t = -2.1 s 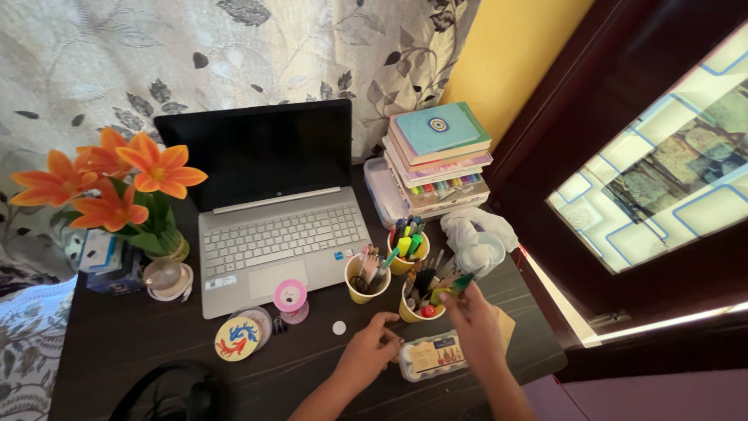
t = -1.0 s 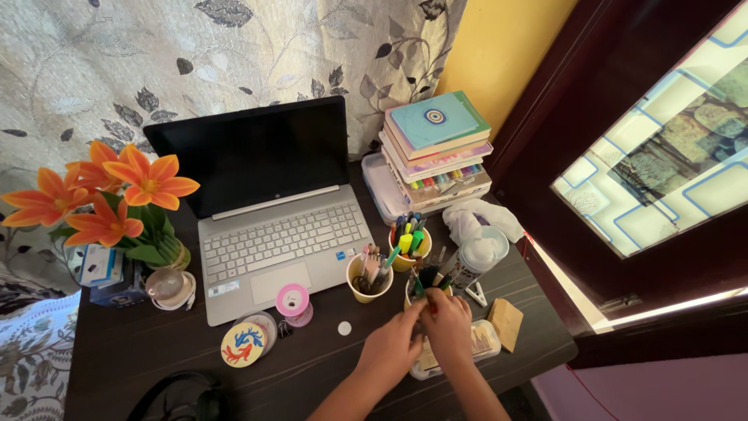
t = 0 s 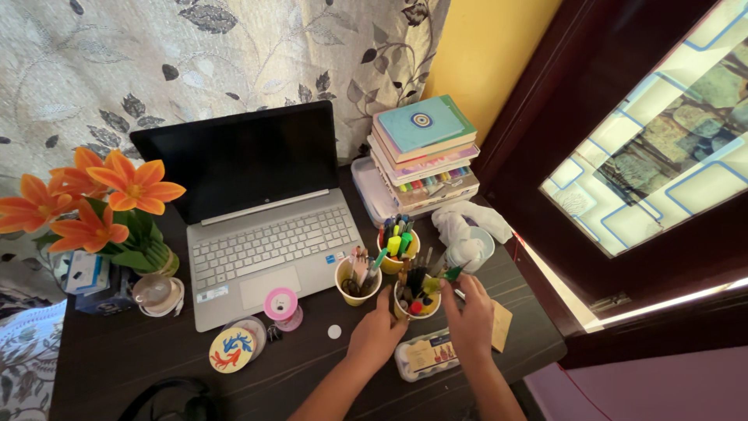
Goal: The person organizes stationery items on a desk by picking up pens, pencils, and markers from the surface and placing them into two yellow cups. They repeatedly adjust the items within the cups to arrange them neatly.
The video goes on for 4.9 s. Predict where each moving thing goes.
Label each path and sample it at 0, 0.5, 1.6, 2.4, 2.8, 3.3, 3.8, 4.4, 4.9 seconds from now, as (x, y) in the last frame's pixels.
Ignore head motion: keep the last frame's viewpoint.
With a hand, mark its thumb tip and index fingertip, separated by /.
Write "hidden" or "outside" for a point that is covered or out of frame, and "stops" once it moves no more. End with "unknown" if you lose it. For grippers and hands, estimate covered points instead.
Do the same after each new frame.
small yellow bottle with green cap: (439, 281) (434, 295) (433, 286) (430, 287) (427, 296) (426, 298) hidden hidden hidden
left hand: (406, 321)/(385, 286) (430, 327)/(384, 277) (419, 306)/(395, 299) (416, 303)/(395, 299) (413, 302)/(402, 300) stops
right hand: (443, 281)/(450, 277) (437, 292)/(446, 288) (436, 286)/(443, 282) (432, 286)/(440, 284) (429, 296)/(437, 290) (430, 298)/(436, 295) (427, 313)/(425, 309) (423, 305)/(428, 300) (422, 306)/(428, 307)

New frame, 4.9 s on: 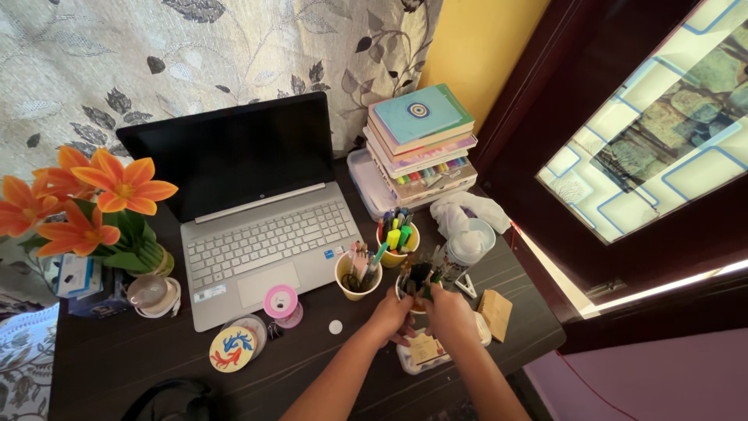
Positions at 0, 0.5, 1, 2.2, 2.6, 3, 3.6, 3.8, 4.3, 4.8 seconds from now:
yellow cup of paintbrushes: (416, 290) (417, 288) (415, 287) (421, 290) (424, 289) (427, 291) (428, 295) (430, 298) stops
left hand: (412, 298)/(406, 293) (410, 296)/(407, 292) (410, 295)/(408, 291) (411, 272)/(409, 264) (410, 273)/(407, 263) (415, 280)/(413, 268) (421, 281)/(414, 270) (421, 281)/(413, 272) (424, 297)/(411, 279) (416, 295)/(413, 288)
right hand: (425, 301)/(431, 301) (421, 301)/(420, 293) (421, 297)/(422, 296) (428, 291)/(445, 274) (431, 289)/(444, 274) (435, 292)/(447, 271) (439, 295)/(447, 271) (441, 297)/(449, 273) (443, 297)/(448, 274) (441, 294)/(440, 275)

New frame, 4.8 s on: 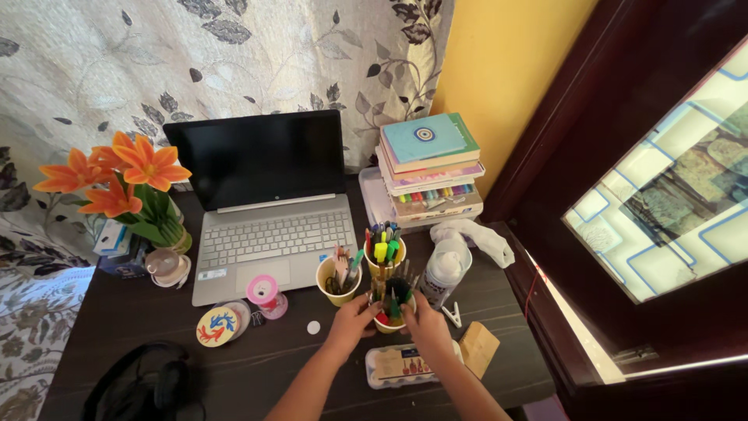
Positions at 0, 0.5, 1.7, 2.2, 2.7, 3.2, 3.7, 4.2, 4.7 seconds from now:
yellow cup of paintbrushes: (392, 311) (392, 308) (450, 319) (491, 312) (492, 292) (483, 283) stops
clear watercolor paint case: (409, 365) (409, 365) (409, 365) (409, 365) (413, 364) (415, 363) (410, 358) (389, 352) (386, 355)
left hand: (378, 303)/(382, 298) (379, 303)/(377, 291) (439, 321)/(431, 298) (457, 338)/(458, 319) (413, 358)/(411, 338) (407, 386)/(408, 339) (395, 379)/(395, 335) (364, 373)/(364, 332) (352, 375)/(351, 336)
right hand: (403, 307)/(409, 291) (406, 304)/(405, 295) (473, 305)/(468, 304) (519, 304)/(506, 305) (516, 287)/(507, 285) (515, 293)/(517, 291) (444, 306)/(454, 310) (411, 299)/(410, 308) (405, 282)/(409, 286)

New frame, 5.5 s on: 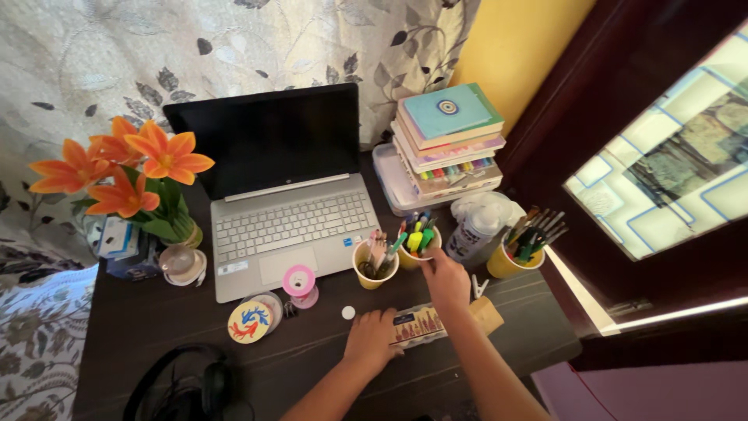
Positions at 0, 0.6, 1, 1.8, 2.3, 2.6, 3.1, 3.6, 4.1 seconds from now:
yellow cup of markers and highlighters: (417, 246) (488, 281) (528, 300) (530, 287) stops
yellow cup of pens and pink tools: (374, 264) (374, 264) (374, 264) (374, 264) (375, 266) (392, 267) (479, 294) (539, 337) (545, 334)
left hand: (400, 355)/(394, 315) (400, 350)/(391, 310) (403, 353)/(394, 313) (402, 350)/(393, 308) (396, 340)/(385, 304) (397, 350)/(389, 306) (401, 334)/(394, 308) (400, 355)/(393, 308) (397, 340)/(391, 306)
right hand: (422, 260)/(428, 257) (491, 303)/(501, 299) (536, 313)/(543, 312) (519, 309)/(554, 298) (381, 293)/(386, 278) (398, 287)/(405, 282) (491, 317)/(498, 309) (552, 363)/(551, 357) (563, 374)/(572, 343)

